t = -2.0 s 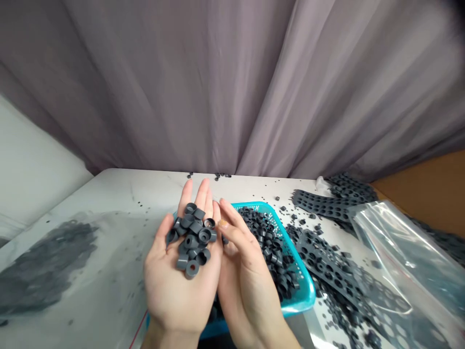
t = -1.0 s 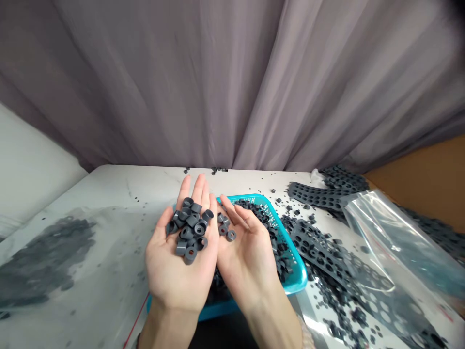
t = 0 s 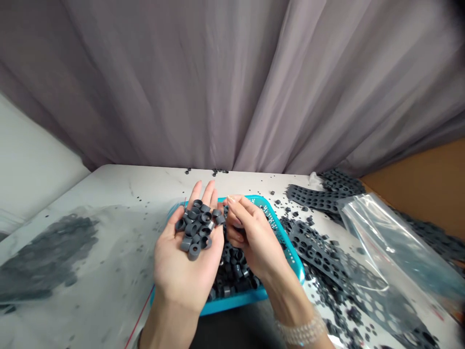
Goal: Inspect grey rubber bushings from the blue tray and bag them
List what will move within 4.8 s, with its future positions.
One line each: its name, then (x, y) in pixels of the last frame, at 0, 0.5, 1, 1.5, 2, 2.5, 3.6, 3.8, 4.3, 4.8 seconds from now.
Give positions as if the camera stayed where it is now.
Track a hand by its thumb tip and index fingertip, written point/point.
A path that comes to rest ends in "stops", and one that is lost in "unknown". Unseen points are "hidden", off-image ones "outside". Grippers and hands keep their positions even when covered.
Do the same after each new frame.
handful of grey rubber bushings: (199, 227) (199, 227) (205, 227) (205, 226) (204, 224) (205, 225) (208, 224) (207, 224) (214, 226) (209, 225)
left hand: (187, 206)/(199, 184) (188, 206)/(198, 185) (197, 208)/(205, 188) (197, 207)/(209, 187) (196, 204)/(210, 187) (201, 203)/(215, 188) (199, 205)/(210, 189) (199, 202)/(209, 186) (201, 202)/(211, 184) (192, 200)/(207, 182)
right hand: (228, 198)/(227, 209) (222, 200)/(224, 213) (231, 197)/(236, 213) (240, 197)/(236, 201) (242, 194)/(230, 197) (248, 193)/(231, 198) (223, 199)/(218, 201) (220, 202)/(218, 199) (242, 200)/(236, 203) (236, 206)/(235, 212)

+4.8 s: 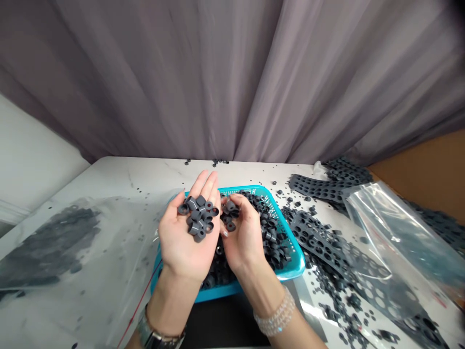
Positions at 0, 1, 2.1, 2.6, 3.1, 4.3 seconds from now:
handful of grey rubber bushings: (206, 215) (209, 217) (196, 221) (196, 219) (201, 219) (214, 221)
left hand: (187, 190)/(204, 171) (189, 190)/(203, 168) (170, 193)/(186, 178) (166, 195)/(179, 178) (161, 195)/(171, 179) (177, 193)/(194, 181)
right hand: (234, 195)/(234, 202) (235, 194)/(226, 188) (209, 203)/(212, 196) (218, 210)/(214, 197) (228, 201)/(219, 194) (226, 201)/(220, 203)

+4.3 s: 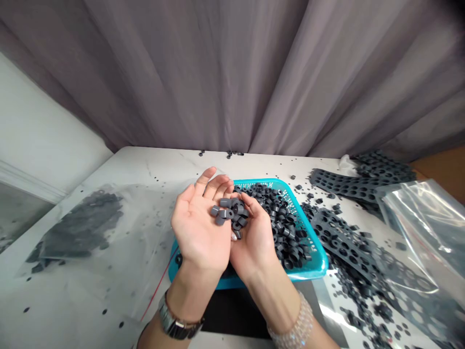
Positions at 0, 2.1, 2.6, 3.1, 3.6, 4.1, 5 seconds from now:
handful of grey rubber bushings: (232, 212) (233, 220) (197, 232) hidden hidden hidden hidden
clear zip bag with bushings: (104, 239) (104, 239) (41, 259) outside (82, 236) (105, 238) (133, 237)
handful of grey rubber bushings: hidden hidden hidden hidden hidden (241, 216) (231, 219)
right hand: (243, 193)/(237, 195) (241, 199)/(232, 192) (195, 209)/(187, 211) (13, 171)/(36, 170) (218, 247)/(215, 201) (244, 221)/(229, 218) (234, 207)/(234, 188)

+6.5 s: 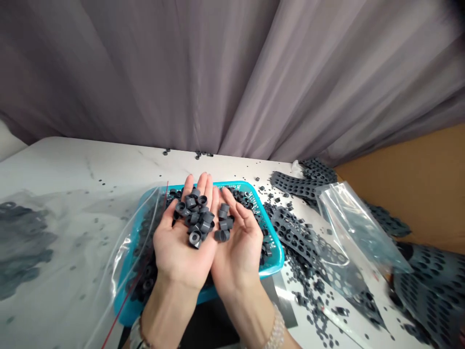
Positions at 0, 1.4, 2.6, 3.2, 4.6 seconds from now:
handful of grey rubber bushings: (203, 218) (203, 218) (216, 221) (212, 222) (194, 218)
left hand: (182, 198)/(190, 176) (168, 206)/(176, 177) (186, 210)/(197, 188) (176, 209)/(186, 184) (184, 199)/(199, 178)
right hand: (239, 204)/(230, 190) (251, 198)/(234, 177) (263, 201)/(251, 181) (255, 201)/(249, 180) (224, 198)/(216, 202)

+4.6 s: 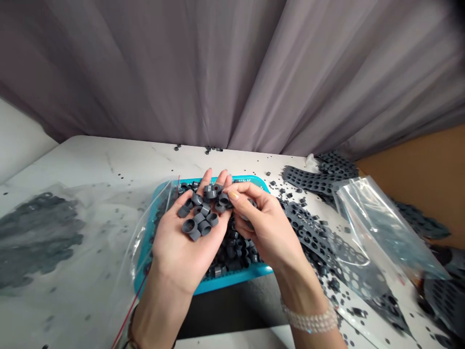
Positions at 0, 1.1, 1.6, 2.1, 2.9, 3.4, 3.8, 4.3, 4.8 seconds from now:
handful of grey rubber bushings: (205, 209) (212, 215) (210, 212) (211, 213) (211, 215) (208, 216) (209, 216) (211, 218) (213, 218)
left hand: (195, 192)/(209, 171) (185, 191)/(207, 169) (179, 191)/(204, 171) (176, 190)/(199, 170) (175, 191)/(192, 167) (172, 195)/(184, 167) (174, 194)/(189, 170) (178, 196)/(190, 176) (178, 192)/(194, 171)
right hand: (234, 190)/(226, 194) (241, 194)/(241, 208) (227, 206)/(234, 190) (230, 209)/(234, 192) (245, 196)/(230, 184) (244, 200)/(227, 179) (243, 202)/(227, 183) (242, 207)/(233, 195) (239, 193)/(237, 189)

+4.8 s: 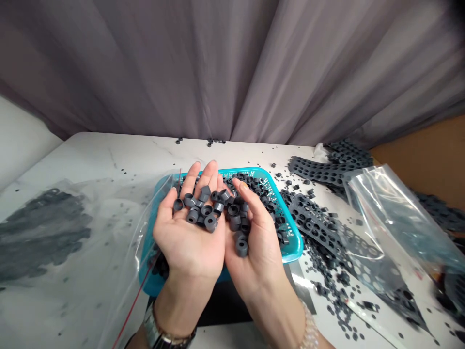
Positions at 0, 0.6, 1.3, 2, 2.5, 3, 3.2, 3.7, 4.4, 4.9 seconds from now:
handful of grey rubber bushings: (214, 211) (214, 212) (210, 213) (212, 213) (213, 214) (215, 215) (212, 214) (215, 215) (222, 215) (224, 216)
left hand: (177, 185)/(193, 163) (170, 185)/(195, 161) (162, 184)/(191, 166) (165, 181)/(196, 162) (163, 183)/(195, 165) (167, 184)/(187, 209) (167, 184)/(185, 211) (169, 179)/(188, 199) (189, 173)/(208, 192) (192, 174)/(208, 195)
right hand: (241, 185)/(239, 181) (244, 189)/(238, 181) (238, 196)/(231, 181) (227, 202)/(229, 178) (240, 198)/(228, 178) (237, 190)/(225, 178) (213, 198)/(220, 180) (222, 200)/(228, 181) (222, 196)/(232, 181) (222, 194)/(232, 179)

